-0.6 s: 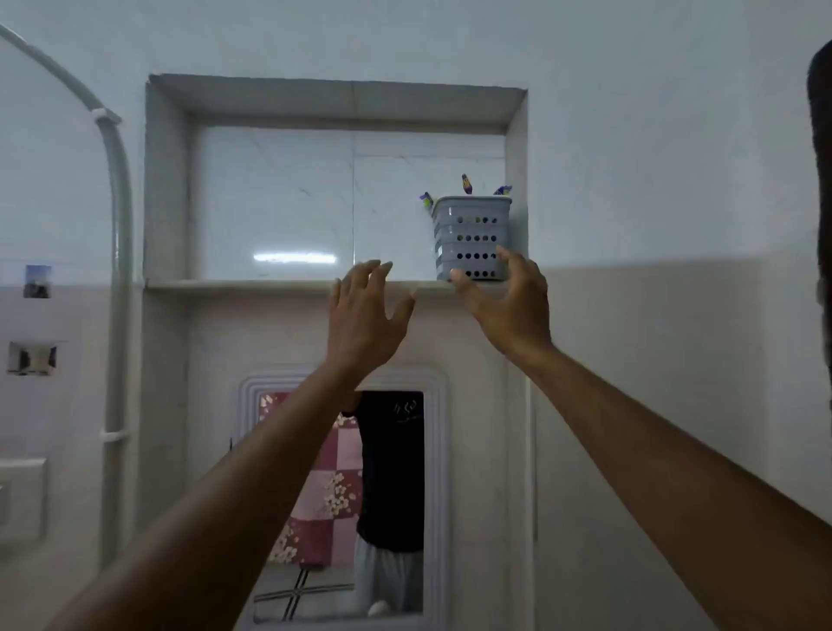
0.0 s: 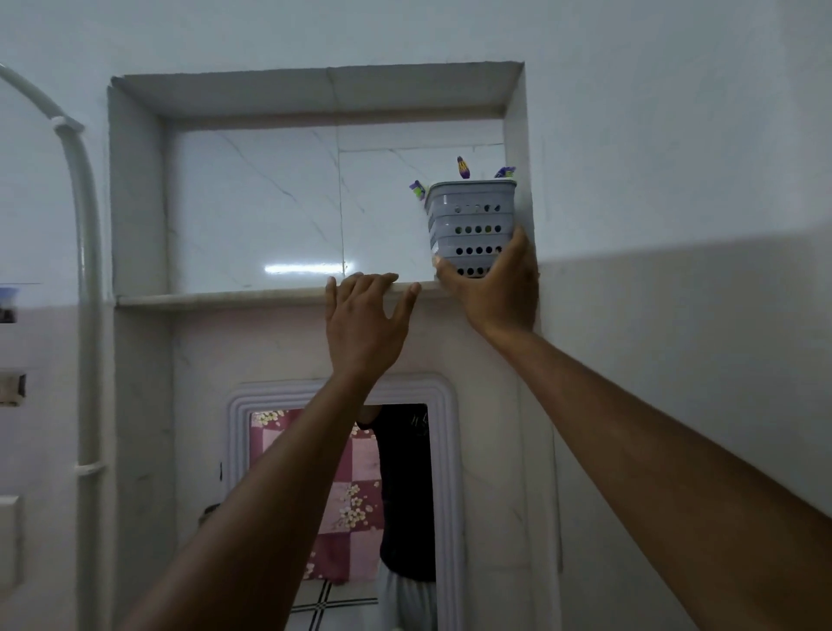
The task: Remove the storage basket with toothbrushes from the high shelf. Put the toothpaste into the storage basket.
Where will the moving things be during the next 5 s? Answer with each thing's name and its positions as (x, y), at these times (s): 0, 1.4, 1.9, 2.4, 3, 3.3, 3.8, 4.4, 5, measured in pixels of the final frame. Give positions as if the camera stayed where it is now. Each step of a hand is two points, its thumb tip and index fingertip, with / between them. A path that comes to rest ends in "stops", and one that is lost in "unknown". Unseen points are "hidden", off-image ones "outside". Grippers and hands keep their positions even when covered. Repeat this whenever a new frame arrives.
gray toothbrush basket: (472, 230) outside outside outside outside outside outside outside outside
left hand: (413, 285)/(393, 277) outside outside outside outside outside outside outside outside
right hand: (437, 256)/(513, 226) outside outside outside outside outside outside outside outside

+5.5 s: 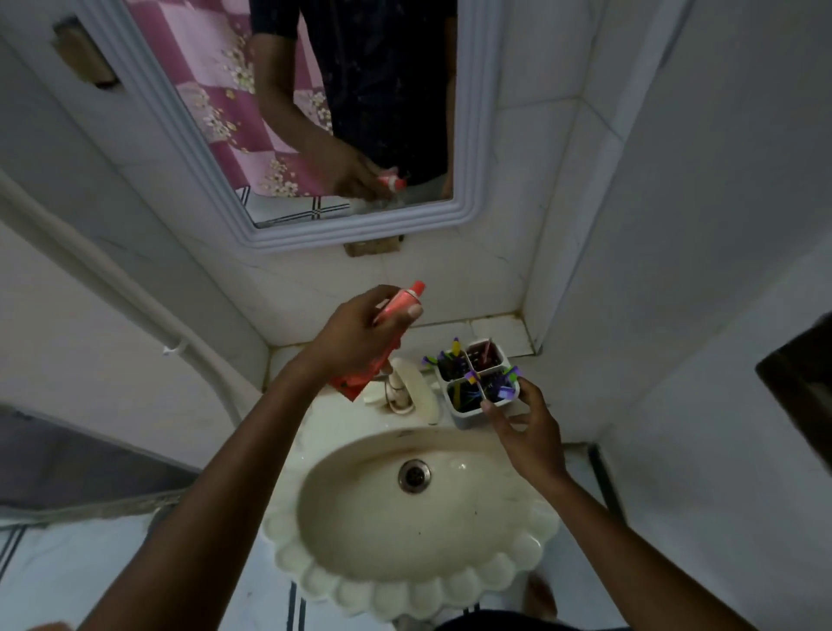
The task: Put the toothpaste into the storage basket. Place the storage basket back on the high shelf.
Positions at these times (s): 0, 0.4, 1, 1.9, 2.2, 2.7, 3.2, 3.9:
gray toothbrush basket: (477, 383) (486, 384) (487, 394) (478, 384) (503, 365) (759, 19) hidden hidden
orange-red toothpaste tube with red cap: (381, 338) (478, 418) (527, 423) (490, 451) stops
left hand: (414, 309)/(407, 296) (447, 383)/(452, 371) (467, 366)/(470, 361) (422, 342)/(418, 331) (408, 313)/(400, 295) (399, 13)/outside unknown
right hand: (486, 402)/(510, 378) (491, 403)/(515, 374) (494, 399)/(513, 372) (445, 417)/(510, 371) (465, 382)/(542, 333) outside unknown

